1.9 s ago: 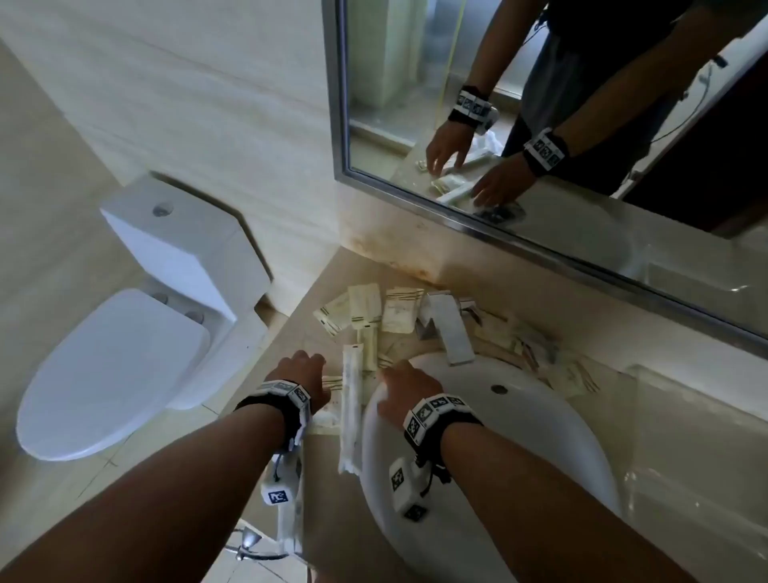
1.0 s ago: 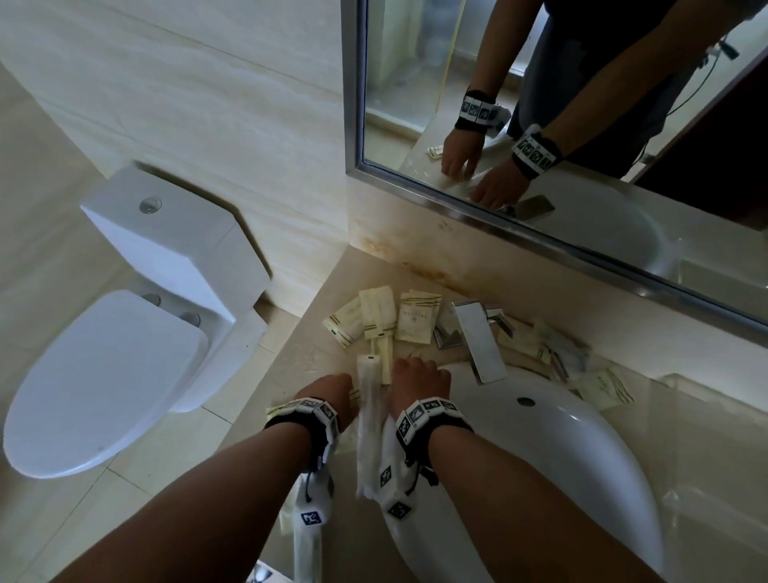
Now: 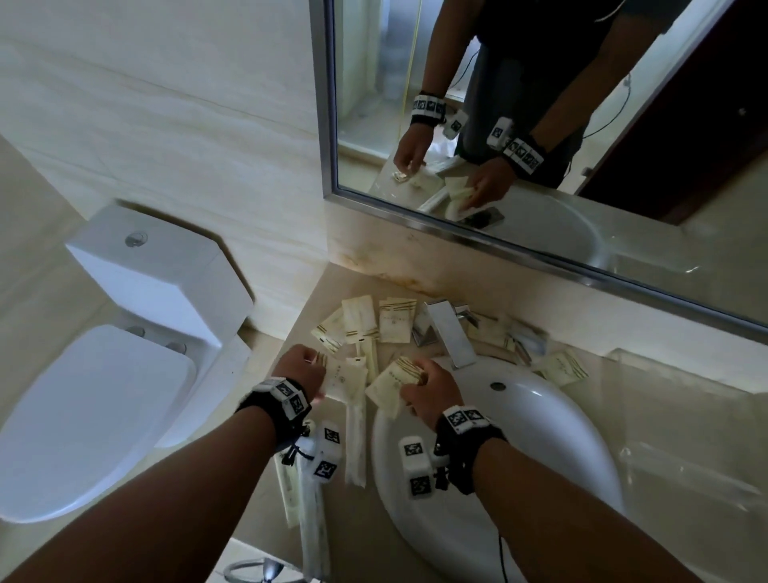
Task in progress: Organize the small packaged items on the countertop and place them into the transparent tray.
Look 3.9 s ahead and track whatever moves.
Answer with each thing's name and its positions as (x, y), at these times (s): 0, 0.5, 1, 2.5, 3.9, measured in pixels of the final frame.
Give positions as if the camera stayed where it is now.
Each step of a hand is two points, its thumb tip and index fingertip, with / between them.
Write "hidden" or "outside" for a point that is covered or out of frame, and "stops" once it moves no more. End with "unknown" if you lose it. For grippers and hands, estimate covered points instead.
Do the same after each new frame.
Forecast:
cream striped sachet: (343, 377) (351, 367) (380, 374) hidden hidden
cream striped sachet: (392, 385) (382, 363) (402, 369) (669, 502) (655, 482)
left hand: (320, 365)/(320, 363) (334, 372)/(347, 353) (383, 365)/(384, 360) (665, 499)/(655, 484) (645, 522)/(643, 503)
right hand: (404, 389)/(408, 360) (383, 381)/(389, 375) (394, 375)/(419, 360) (713, 520)/(703, 511) (671, 507)/(660, 487)

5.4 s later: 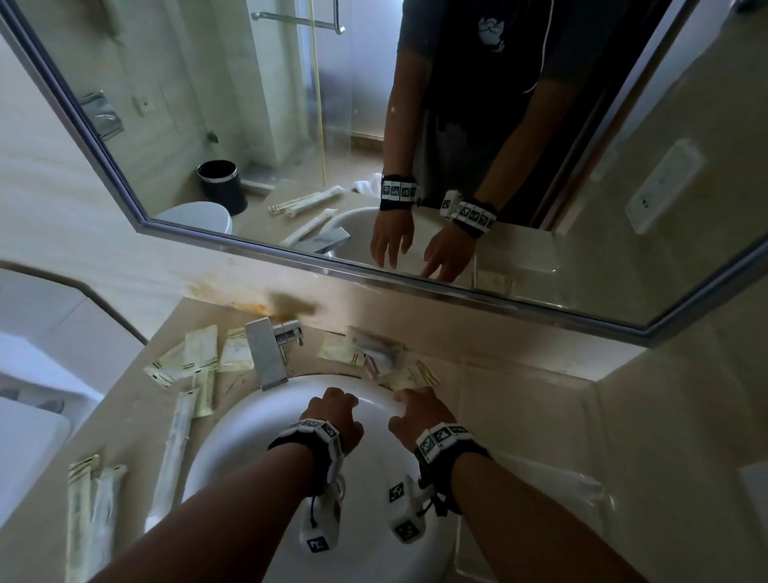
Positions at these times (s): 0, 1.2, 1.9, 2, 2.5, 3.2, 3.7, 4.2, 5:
cream packet with gold stripes: (415, 377) (410, 365) (398, 368) (396, 370) (400, 364) (386, 363) (400, 384) (452, 430) (557, 514)
left hand: (358, 422)/(356, 400) (368, 408)/(379, 386) (353, 379)/(367, 370) (352, 379)/(365, 367) (349, 363)/(345, 359) (360, 387)/(374, 376) (386, 387)/(382, 383) (436, 418)/(425, 447) (508, 509)/(499, 499)
right hand: (394, 418)/(396, 394) (407, 388)/(409, 386) (405, 376)/(411, 375) (409, 373)/(413, 371) (419, 366)/(419, 371) (401, 375)/(406, 386) (417, 387)/(423, 376) (475, 429)/(471, 427) (599, 519)/(598, 507)

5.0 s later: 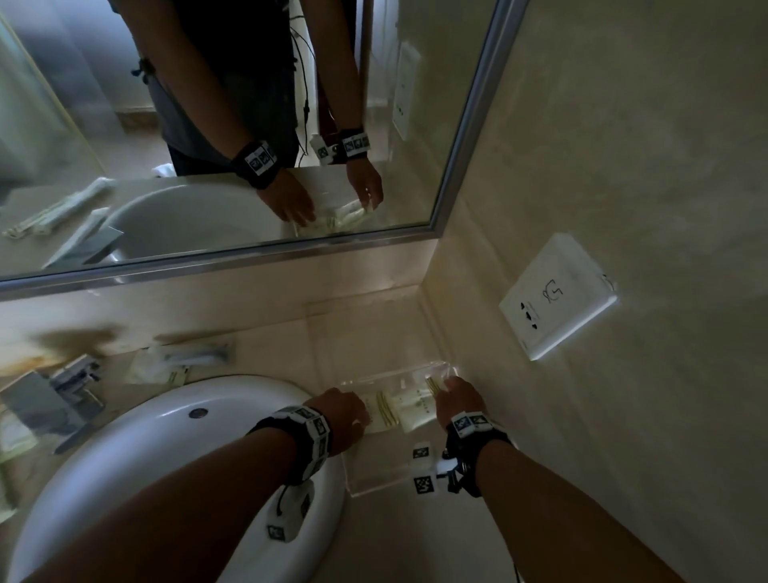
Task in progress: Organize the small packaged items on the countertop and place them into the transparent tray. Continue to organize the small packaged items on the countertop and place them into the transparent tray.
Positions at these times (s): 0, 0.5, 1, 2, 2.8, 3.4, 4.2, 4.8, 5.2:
cream packet with gold stripes: (416, 404) (405, 408) (404, 402) (398, 399) (412, 395) (422, 392) stops
square cream sachet: (14, 435) (14, 435) (14, 435) (14, 435) (14, 435) (14, 435) (14, 435) (14, 435) (23, 410)
left hand: (370, 424)/(366, 419) (372, 439)/(363, 431) (369, 446)/(366, 424) (359, 455)/(365, 433) (333, 424)/(341, 408) (144, 447)/(155, 430) (73, 467)/(73, 440) (20, 452)/(17, 435) (38, 453)/(54, 426)
right hand: (447, 389)/(447, 381) (431, 391)/(432, 393) (414, 406)/(418, 383) (402, 417)/(405, 398) (386, 407)/(394, 391) (202, 420)/(208, 404) (131, 404)/(139, 386) (157, 384)/(154, 372) (152, 386)/(148, 376)

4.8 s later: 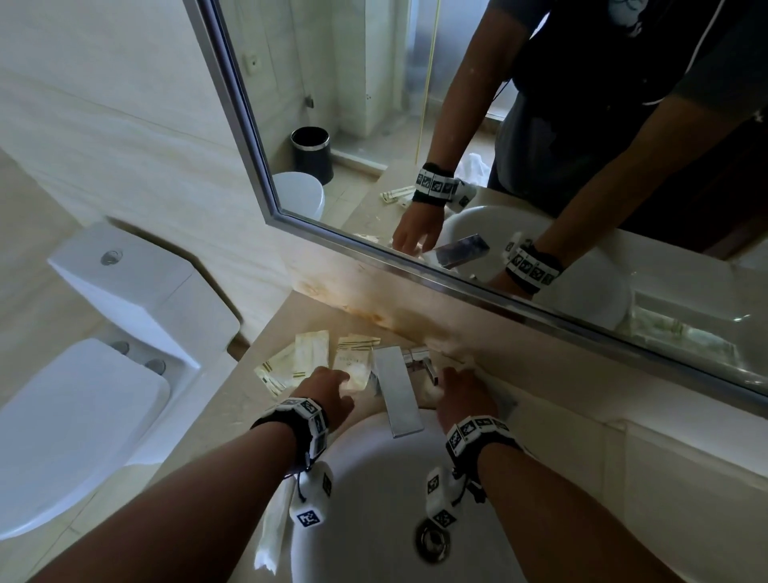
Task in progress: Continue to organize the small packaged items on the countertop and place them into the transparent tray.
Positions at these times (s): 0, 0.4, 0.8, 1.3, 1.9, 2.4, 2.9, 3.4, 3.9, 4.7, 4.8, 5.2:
square cream sachet: (354, 362) (355, 354) (359, 350) (342, 361) (349, 470) (417, 528) (528, 546) (608, 568) outside outside outside outside
square cream sachet: (442, 368) (442, 368) (451, 370) (441, 394) (455, 457) (449, 530) (553, 560) outside outside outside outside outside
left hand: (351, 395)/(347, 373) (354, 400)/(365, 381) (358, 394)/(366, 366) (351, 390)/(351, 368) (333, 483)/(332, 471) (416, 547)/(416, 525) (532, 573)/(527, 559) outside/(596, 527) outside outside outside outside
right hand: (447, 399)/(444, 381) (443, 398)/(437, 382) (440, 388)/(437, 387) (453, 392)/(449, 394) (473, 458)/(464, 453) (466, 522)/(461, 507) (576, 579)/(544, 543) outside/(648, 531) outside/(668, 576) outside outside outside

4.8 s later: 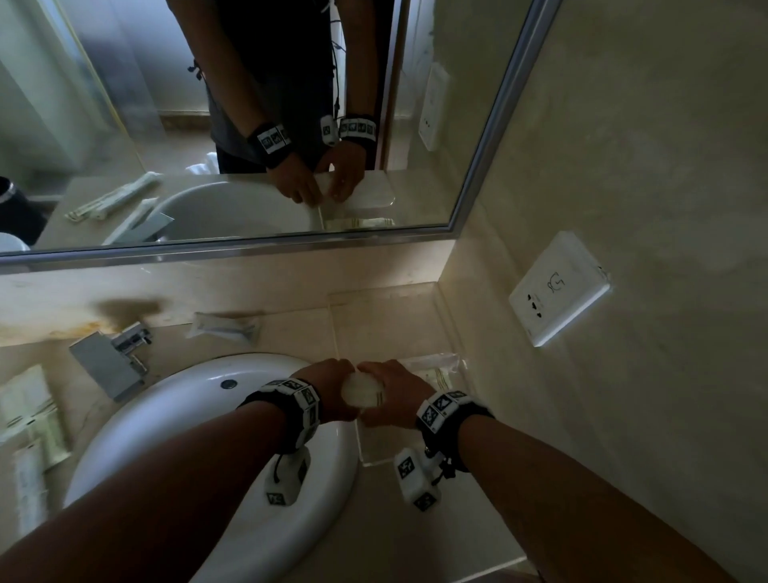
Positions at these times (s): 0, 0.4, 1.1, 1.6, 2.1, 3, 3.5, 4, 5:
square cream sachet: (361, 391) (375, 395) (394, 391) (385, 392) (392, 390) (375, 389) stops
square cream sachet: (365, 391) (381, 395) (411, 382) (430, 374) (418, 379) (441, 379) (441, 379) (441, 379) (433, 384)
left hand: (362, 413)/(353, 376) (374, 422)/(371, 377) (389, 418)/(381, 373) (375, 397)/(368, 357) (382, 395)/(378, 374) (357, 419)/(375, 402) (361, 430)/(375, 404) stops
right hand: (357, 418)/(361, 364) (385, 409)/(379, 373) (396, 383)/(410, 360) (442, 374)/(450, 356) (423, 381)/(433, 361) (383, 384)/(396, 376) (398, 392)/(393, 377) (386, 413)/(380, 387) (401, 411)/(420, 388)

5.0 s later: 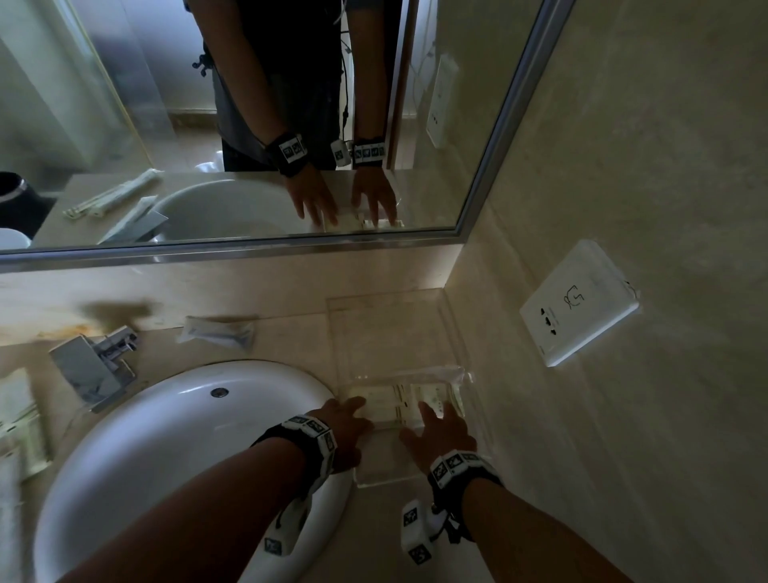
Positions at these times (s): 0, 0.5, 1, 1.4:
left hand: (358, 453)/(372, 423) (353, 451)/(367, 423) (357, 437)/(365, 407) (284, 407)/(286, 384)
right hand: (400, 428)/(422, 402) (392, 437)/(414, 403) (415, 431)/(420, 406) (368, 383)/(372, 354)

